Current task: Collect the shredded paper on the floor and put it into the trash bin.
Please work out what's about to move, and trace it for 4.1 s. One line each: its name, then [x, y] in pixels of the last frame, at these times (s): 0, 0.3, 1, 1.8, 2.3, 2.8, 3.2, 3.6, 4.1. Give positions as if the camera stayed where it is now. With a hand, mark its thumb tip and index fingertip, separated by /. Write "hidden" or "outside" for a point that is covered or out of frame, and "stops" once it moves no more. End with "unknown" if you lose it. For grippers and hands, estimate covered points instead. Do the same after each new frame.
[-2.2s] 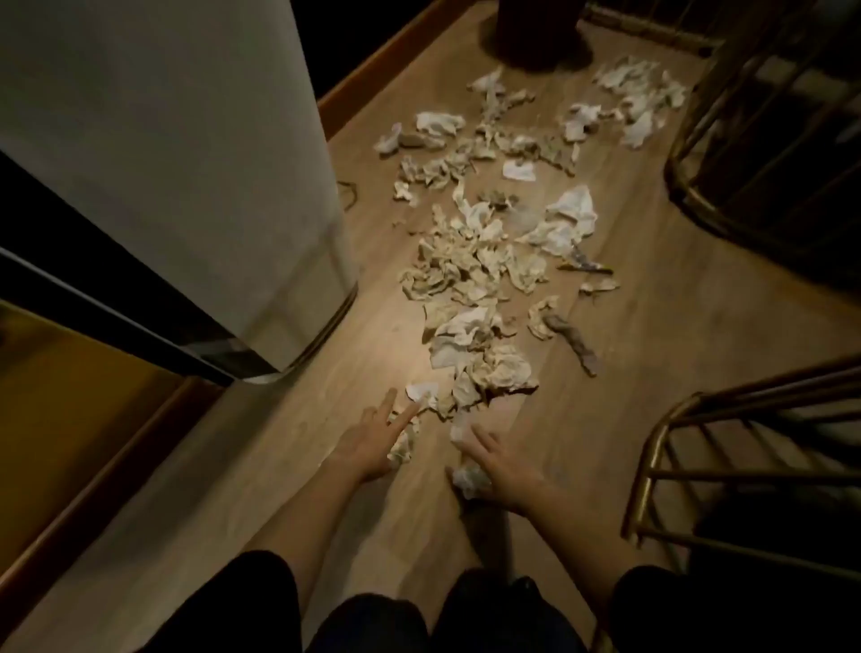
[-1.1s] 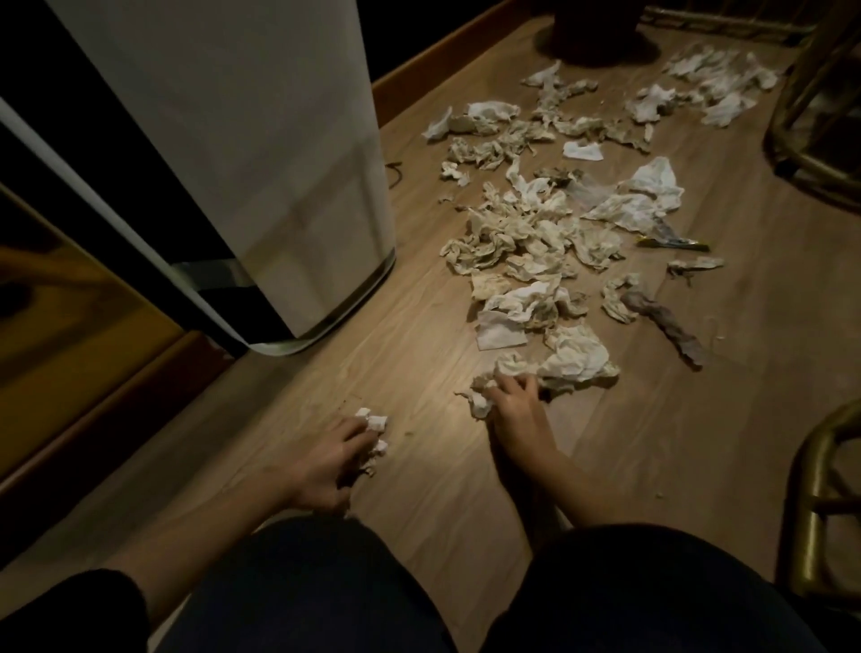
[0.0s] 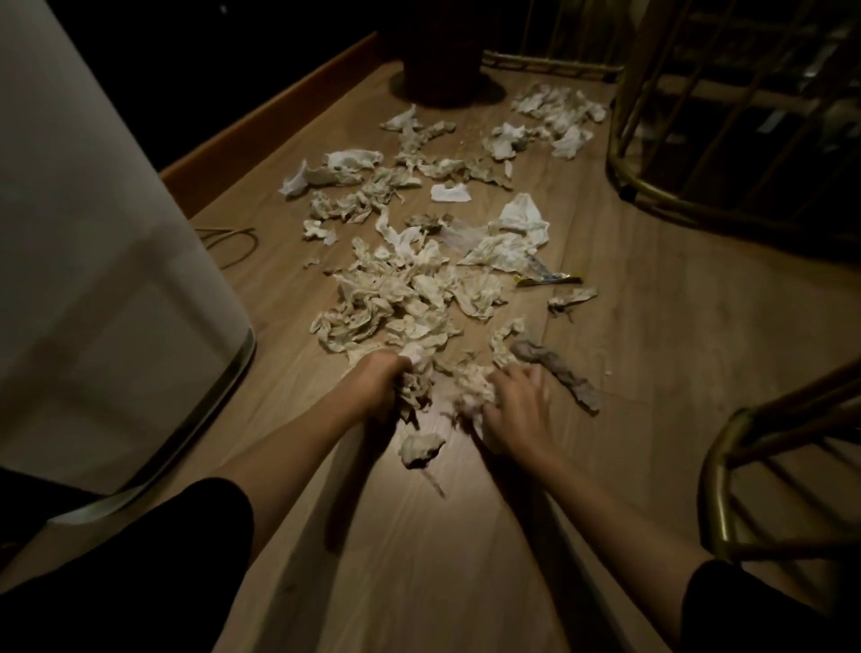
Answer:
large bunch of crumpled paper: [441, 377] [451, 371] [419, 348] [392, 288] [403, 309] [436, 296] [442, 292] [447, 250] [439, 217]
left hand: [388, 384]/[408, 368] [431, 407]/[432, 371] [386, 362]/[391, 353] [327, 296]/[335, 278] [371, 329]/[370, 300] [403, 274]/[402, 242] [425, 310]/[421, 271] [405, 250]/[418, 223] [394, 165]/[414, 147]
right hand: [492, 400]/[488, 384] [514, 374]/[501, 363] [466, 385]/[441, 331] [446, 283]/[438, 280] [433, 354]/[418, 340] [476, 378]/[471, 361] [471, 300]/[466, 273] [485, 250]/[482, 232] [493, 258]/[489, 244]

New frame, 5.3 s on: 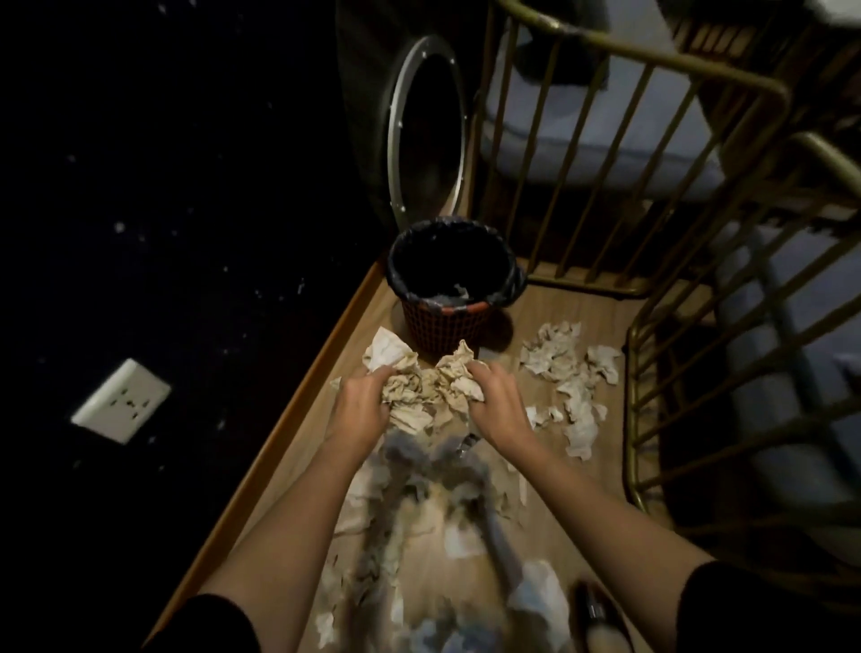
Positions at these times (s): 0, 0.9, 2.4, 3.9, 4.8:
large bunch of crumpled paper: [425, 386] [460, 238] hidden hidden hidden
left hand: [376, 403]/[396, 368] [447, 252]/[437, 228] outside outside outside
right hand: [480, 404]/[466, 367] [480, 241]/[474, 223] [577, 614]/[540, 568] [473, 630]/[460, 633] [415, 642]/outside

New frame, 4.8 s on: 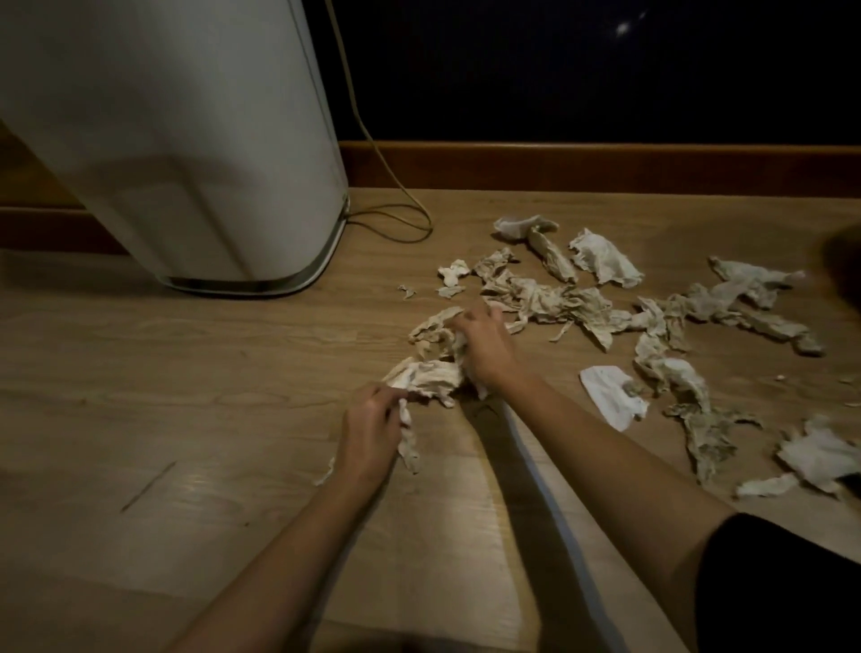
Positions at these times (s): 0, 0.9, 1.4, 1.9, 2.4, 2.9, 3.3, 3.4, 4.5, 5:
small bunch of crumpled paper: [433, 370] [397, 402] [411, 367] [426, 348] [695, 188] outside outside outside hidden hidden
bunch of torn paper strips: [652, 323] [652, 323] [652, 323] [652, 323] [652, 323] [652, 323] [652, 323] [652, 323] [652, 323] [678, 361]
left hand: [391, 406]/[404, 392] [346, 413]/[365, 411] [388, 408]/[393, 413] [407, 388]/[413, 394] [648, 162]/[656, 166] outside outside outside [766, 362]/[773, 367] [759, 360]/[770, 363]
right hand: [469, 345]/[448, 316] [399, 489]/[396, 446] [539, 390]/[527, 375] [548, 405]/[535, 388] [757, 216]/[752, 205] outside outside outside [797, 470]/[809, 442] [859, 386]/[854, 371]

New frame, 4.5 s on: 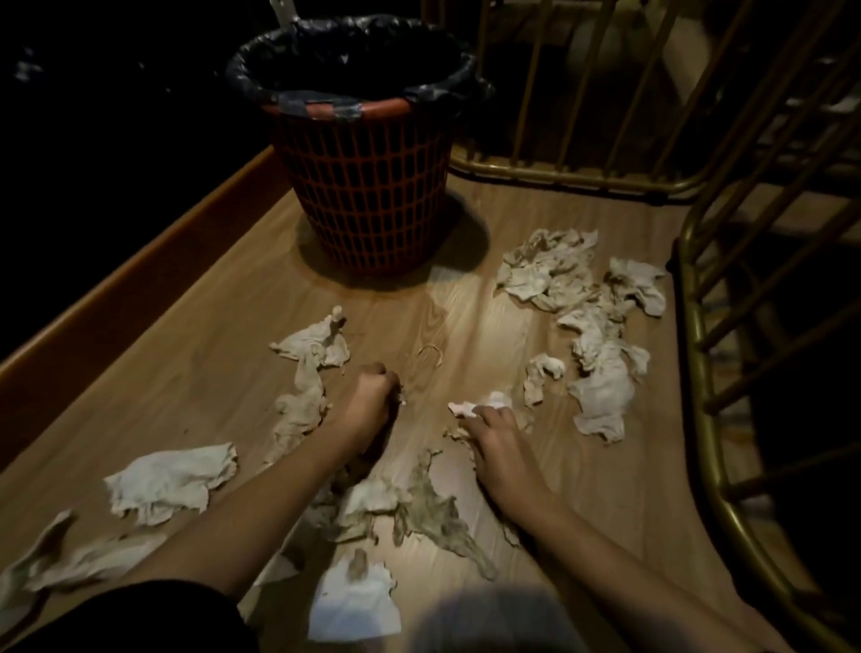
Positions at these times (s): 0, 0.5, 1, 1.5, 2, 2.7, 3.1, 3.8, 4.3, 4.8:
bunch of torn paper strips: [370, 478] [342, 461] [330, 461] [313, 433] [307, 439] [283, 493] [299, 568] [316, 336] [339, 8] hidden
left hand: [382, 399]/[388, 395] [384, 441]/[389, 430] [409, 518]/[416, 506] [257, 453]/[271, 441] [294, 496]/[305, 456] [225, 553]/[241, 517] outside/[210, 601] [248, 375]/[286, 333] [304, 10]/outside [406, 50]/[414, 30]
right hand: [477, 447]/[459, 422] [429, 354]/[416, 345] [421, 377]/[407, 374] [390, 404]/[376, 406] [298, 409]/[306, 382] [346, 453]/[318, 435] [367, 591]/[331, 581] [357, 310]/[334, 303] outside [462, 48]/[445, 44]

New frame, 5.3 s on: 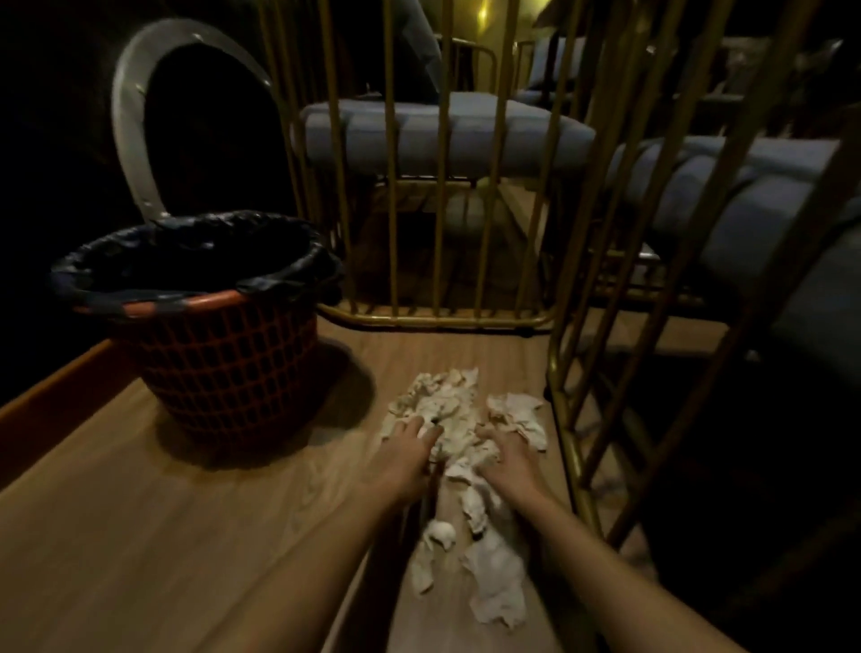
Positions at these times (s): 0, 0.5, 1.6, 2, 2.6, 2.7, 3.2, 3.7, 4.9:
clump of white crumpled paper: [460, 434] [468, 441] [436, 461] [359, 492] [298, 382] [279, 328] [196, 256] hidden hidden
left hand: [428, 469]/[439, 426] [472, 456]/[469, 441] [377, 480]/[392, 478] [276, 506]/[289, 498] [214, 385]/[225, 361] [187, 315]/[202, 297] [160, 246]/[177, 238] [187, 247]/[197, 207] [363, 416]/[359, 393]
right hand: [474, 467]/[476, 435] [486, 519]/[464, 508] [516, 493]/[498, 484] [426, 544]/[413, 501] [384, 392]/[362, 392] [355, 331]/[331, 325] [233, 254]/[223, 227] [344, 282]/[330, 276] [371, 525]/[368, 521]

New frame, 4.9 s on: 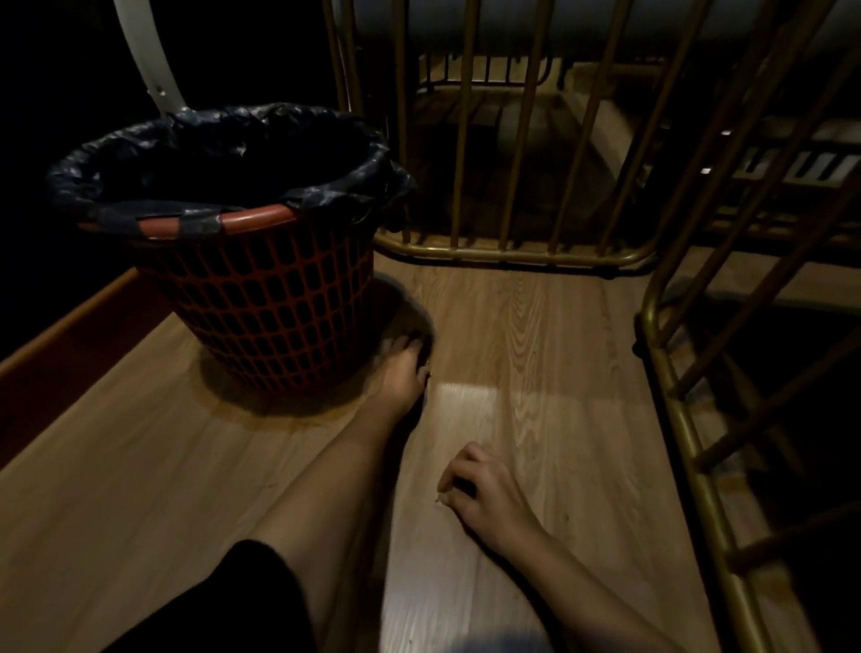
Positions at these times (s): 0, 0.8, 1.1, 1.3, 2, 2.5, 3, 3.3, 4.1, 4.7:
tiny paper scrap: hidden [382, 403] [212, 147] hidden hidden hidden hidden hidden hidden hidden
tiny paper scrap: [439, 501] [462, 426] [292, 151] hidden hidden hidden hidden hidden hidden hidden
left hand: [423, 364]/[418, 337] [374, 405]/[379, 400] [194, 149]/[204, 148] [149, 172]/[158, 155] outside outside unknown
right hand: [441, 491]/[438, 487] [448, 426]/[445, 435] [303, 141]/[300, 150] [259, 165]/[265, 171] outside outside outside unknown

